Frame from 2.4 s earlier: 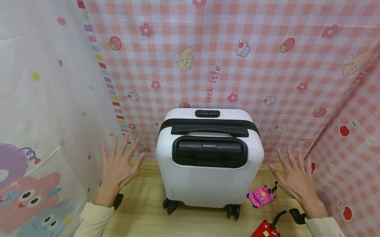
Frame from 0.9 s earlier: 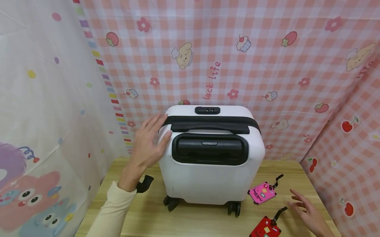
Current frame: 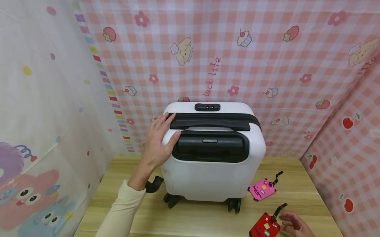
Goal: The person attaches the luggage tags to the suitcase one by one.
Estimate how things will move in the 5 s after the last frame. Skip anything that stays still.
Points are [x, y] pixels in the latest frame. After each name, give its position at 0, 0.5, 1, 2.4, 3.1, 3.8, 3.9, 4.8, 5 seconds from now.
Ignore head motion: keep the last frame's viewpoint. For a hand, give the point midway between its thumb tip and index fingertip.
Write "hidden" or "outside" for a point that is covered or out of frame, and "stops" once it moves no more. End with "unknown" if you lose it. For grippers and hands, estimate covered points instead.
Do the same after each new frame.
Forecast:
red luggage tag: [264, 227] [264, 227] [266, 225] [267, 221] [266, 215] [274, 198] [275, 194] [279, 176] [280, 172]
right hand: [277, 215] [268, 215] [268, 213] [268, 205] [267, 196] [275, 178] [276, 175] [282, 157] [284, 152]

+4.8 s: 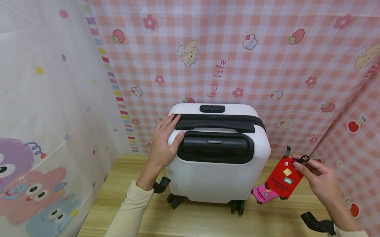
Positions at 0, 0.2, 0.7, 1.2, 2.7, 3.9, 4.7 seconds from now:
red luggage tag: [284, 178] [285, 174] [283, 162] [266, 158] [225, 167] [210, 160] [207, 162]
left hand: [181, 123] [181, 123] [181, 123] [181, 123] [182, 123] [201, 126] [199, 122]
right hand: [287, 159] [289, 154] [288, 143] [270, 137] [220, 142] [205, 137] [202, 140]

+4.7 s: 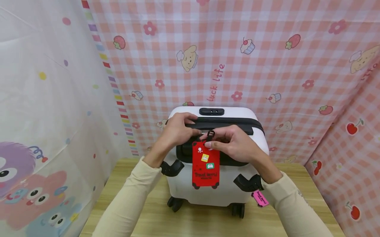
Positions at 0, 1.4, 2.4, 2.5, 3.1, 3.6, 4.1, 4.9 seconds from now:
red luggage tag: [206, 164] [200, 157] [203, 154] [203, 154] [197, 152] [191, 150] [191, 150] [190, 147]
left hand: [199, 125] [196, 114] [196, 111] [197, 113] [200, 115] stops
right hand: [202, 142] [196, 139] [201, 134] [200, 134] [197, 132] [200, 125] [201, 124] [199, 122]

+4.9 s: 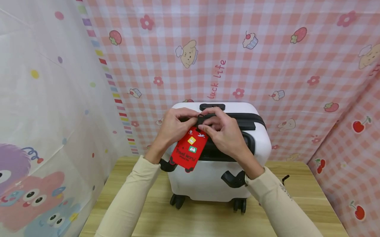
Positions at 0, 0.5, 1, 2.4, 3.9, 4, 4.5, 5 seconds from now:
red luggage tag: [189, 147] [190, 147] [199, 148] [197, 150] [201, 148] stops

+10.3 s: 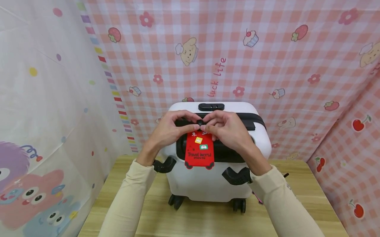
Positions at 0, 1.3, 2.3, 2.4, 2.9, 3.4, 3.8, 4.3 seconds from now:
left hand: [199, 123] [199, 122] [199, 121] [199, 121] [192, 126] [183, 138] stops

